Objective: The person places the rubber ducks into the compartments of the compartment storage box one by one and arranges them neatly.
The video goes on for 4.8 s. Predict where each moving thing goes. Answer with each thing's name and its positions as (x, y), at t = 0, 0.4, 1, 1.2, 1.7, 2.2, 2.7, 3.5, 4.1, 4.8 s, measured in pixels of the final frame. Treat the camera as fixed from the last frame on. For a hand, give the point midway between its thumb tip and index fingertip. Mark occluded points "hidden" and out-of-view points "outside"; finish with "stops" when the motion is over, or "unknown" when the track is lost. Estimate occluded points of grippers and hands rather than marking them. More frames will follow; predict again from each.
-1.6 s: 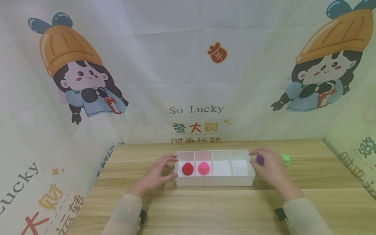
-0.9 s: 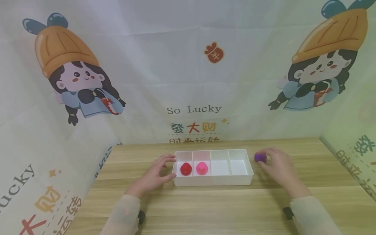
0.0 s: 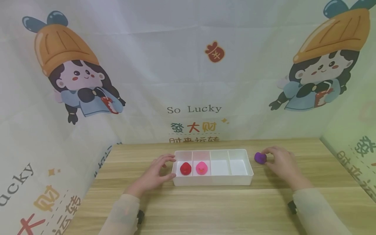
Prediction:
purple rubber duck: (260, 158) (260, 158) (261, 159) (261, 159) (261, 159) (262, 159) (260, 159) (258, 157) (254, 154) (247, 153)
right hand: (254, 155) (254, 154) (253, 155) (253, 155) (252, 155) (252, 156) (250, 155) (248, 153) (246, 150) (239, 150)

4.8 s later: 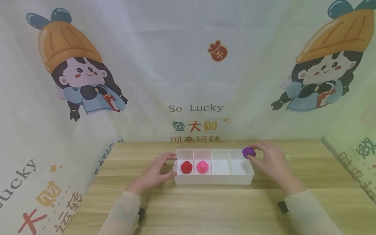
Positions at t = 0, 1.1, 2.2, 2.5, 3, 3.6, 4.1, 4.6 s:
purple rubber duck: (248, 153) (232, 157) (222, 162) (220, 163) (220, 164) (220, 165) stops
right hand: (240, 150) (225, 154) (215, 159) (213, 160) (212, 160) (212, 162) stops

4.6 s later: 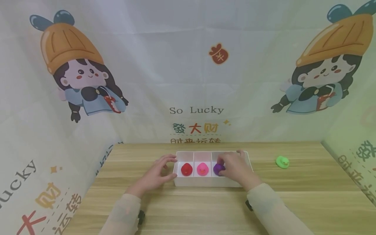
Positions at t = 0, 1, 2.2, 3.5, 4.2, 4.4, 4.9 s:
right hand: (212, 166) (213, 158) (220, 156) (232, 155) (241, 153) (243, 153) (249, 155)

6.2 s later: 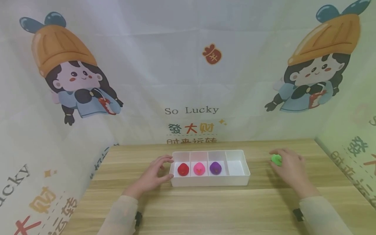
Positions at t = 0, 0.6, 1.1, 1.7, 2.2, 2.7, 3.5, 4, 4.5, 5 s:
green rubber duck: (276, 159) (276, 159) (277, 159) (278, 159) (275, 158) (263, 155) (245, 155) (236, 159) (234, 164) (234, 167)
right hand: (260, 154) (265, 156) (267, 157) (268, 156) (264, 154) (253, 151) (237, 153) (228, 157) (226, 161) (226, 163)

